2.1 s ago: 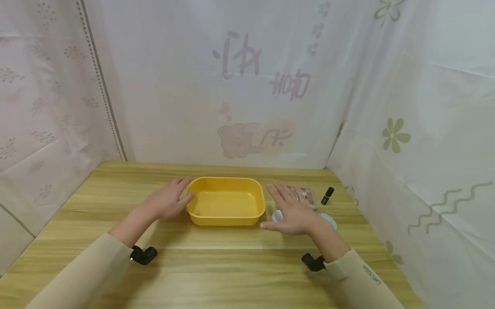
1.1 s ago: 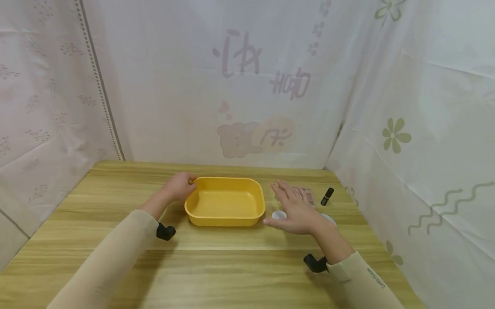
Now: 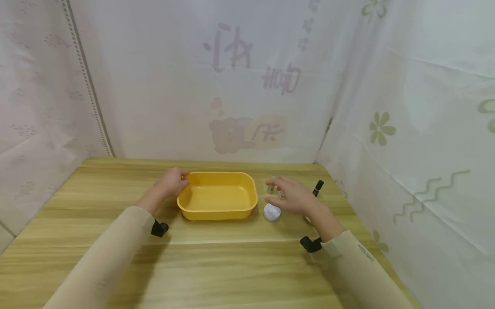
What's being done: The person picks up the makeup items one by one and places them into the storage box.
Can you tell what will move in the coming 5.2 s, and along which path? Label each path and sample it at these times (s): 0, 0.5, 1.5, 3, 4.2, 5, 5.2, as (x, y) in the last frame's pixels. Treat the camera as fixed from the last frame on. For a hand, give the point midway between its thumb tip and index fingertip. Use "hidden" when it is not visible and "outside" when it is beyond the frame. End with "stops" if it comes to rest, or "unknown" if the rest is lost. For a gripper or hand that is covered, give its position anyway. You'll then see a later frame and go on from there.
right hand: (274, 192) (286, 192) (291, 196) (282, 210) stops

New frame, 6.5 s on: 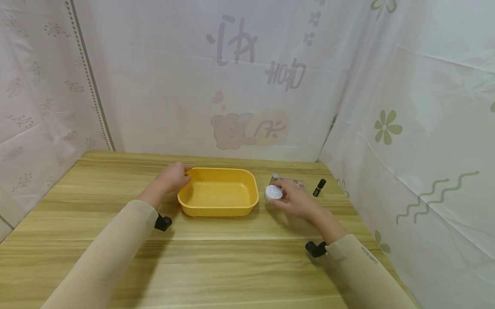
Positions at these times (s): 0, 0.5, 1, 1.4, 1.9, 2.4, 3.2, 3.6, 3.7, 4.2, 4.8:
small round powder jar with white lid: (274, 193) (269, 183) (259, 182) (252, 185) (243, 184) (236, 185) (233, 191) (232, 195) stops
right hand: (279, 194) (274, 184) (265, 183) (257, 186) (249, 185) (243, 186) (240, 193) stops

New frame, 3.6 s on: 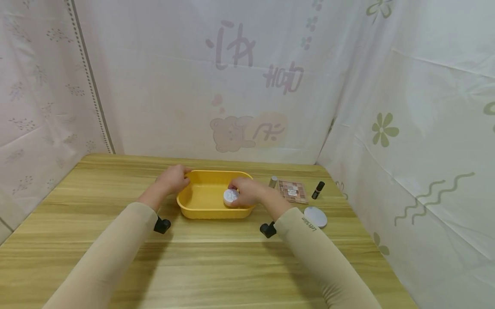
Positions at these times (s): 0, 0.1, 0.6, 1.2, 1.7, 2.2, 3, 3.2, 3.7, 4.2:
right hand: (238, 198) (238, 198) (237, 198) (238, 199) (238, 198) (237, 198) (238, 198) (238, 197) (242, 192) (246, 190)

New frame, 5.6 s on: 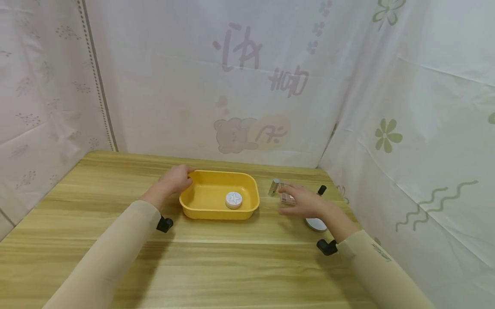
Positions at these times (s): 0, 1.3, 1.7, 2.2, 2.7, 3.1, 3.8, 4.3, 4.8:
round flat compact mirror: (316, 222) (316, 222) (316, 222) (315, 220) (316, 220) (316, 220) (309, 218) (299, 216) (287, 211)
right hand: (287, 201) (315, 217) (316, 219) (318, 220) (320, 221) (320, 221) (313, 219) (303, 215) (292, 209)

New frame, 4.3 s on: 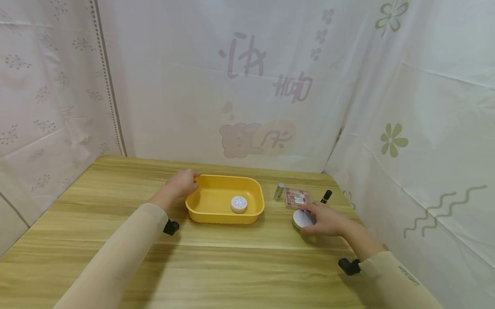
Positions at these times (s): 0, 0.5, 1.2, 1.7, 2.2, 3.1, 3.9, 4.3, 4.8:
round flat compact mirror: (304, 220) (292, 215) (279, 207) (274, 200) (264, 195) (244, 192) (224, 194) (219, 196) (213, 199)
right hand: (308, 219) (297, 213) (284, 206) (279, 200) (269, 194) (248, 193) (231, 194) (225, 196) (219, 200)

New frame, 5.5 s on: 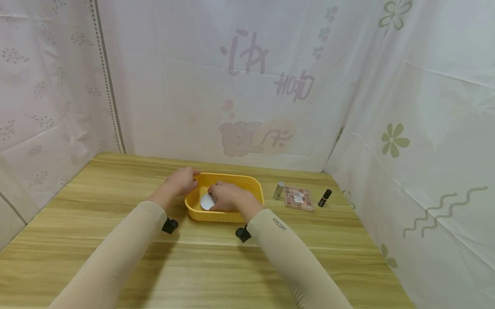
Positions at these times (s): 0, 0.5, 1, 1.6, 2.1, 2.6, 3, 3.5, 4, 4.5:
right hand: (217, 202) (216, 202) (218, 201) (221, 198) (227, 192) (241, 182) (258, 176) (279, 172) (292, 176) (286, 183)

